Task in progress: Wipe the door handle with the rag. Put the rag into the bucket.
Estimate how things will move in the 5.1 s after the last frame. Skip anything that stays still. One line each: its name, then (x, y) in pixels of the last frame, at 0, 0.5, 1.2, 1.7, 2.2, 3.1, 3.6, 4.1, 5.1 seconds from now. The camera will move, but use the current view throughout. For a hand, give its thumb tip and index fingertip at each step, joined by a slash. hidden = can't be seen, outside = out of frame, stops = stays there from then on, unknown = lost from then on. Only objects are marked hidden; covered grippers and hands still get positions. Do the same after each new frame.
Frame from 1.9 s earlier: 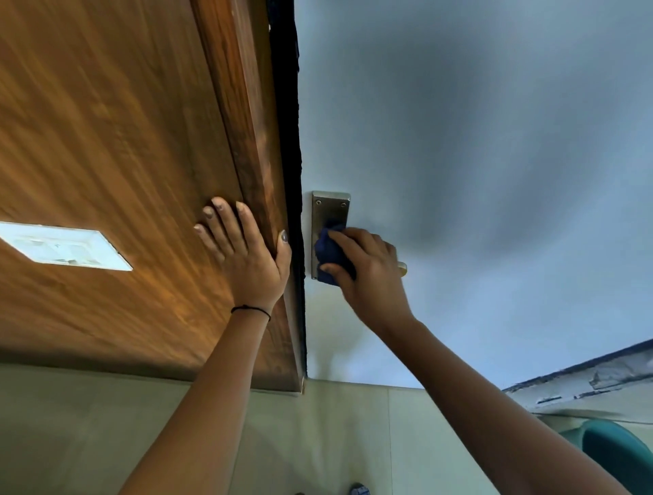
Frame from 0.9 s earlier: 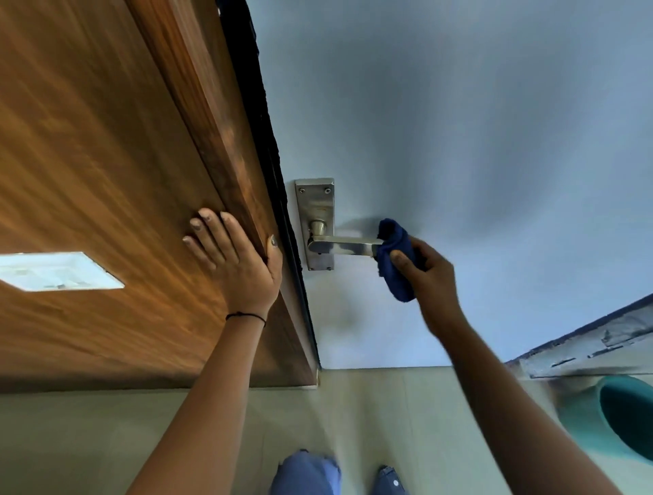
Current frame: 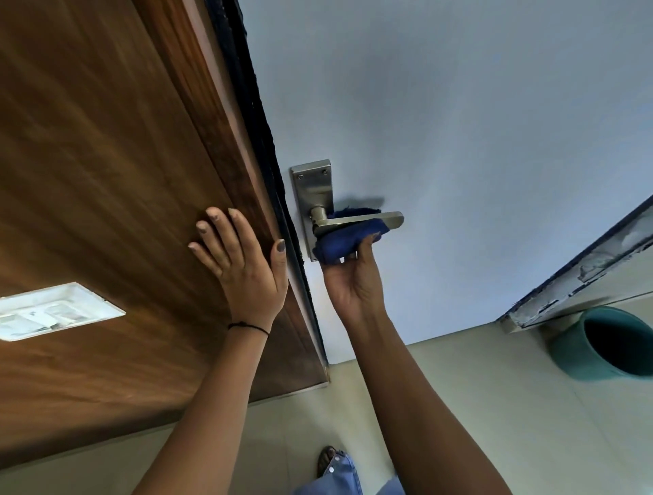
dark blue rag: (347, 236) (336, 242) (353, 245) (307, 232) (376, 222) (372, 279) outside outside (649, 339)
left hand: (275, 237)/(224, 211) (274, 236)/(225, 211) (273, 239)/(227, 210) (272, 237)/(226, 211) (273, 237)/(226, 211) (306, 247)/(261, 217) outside outside (635, 334)/(630, 334)
right hand: (364, 232)/(343, 223) (346, 238)/(323, 230) (356, 239)/(332, 228) (313, 254)/(312, 216) (387, 234)/(387, 200) (372, 278)/(371, 264) outside outside outside

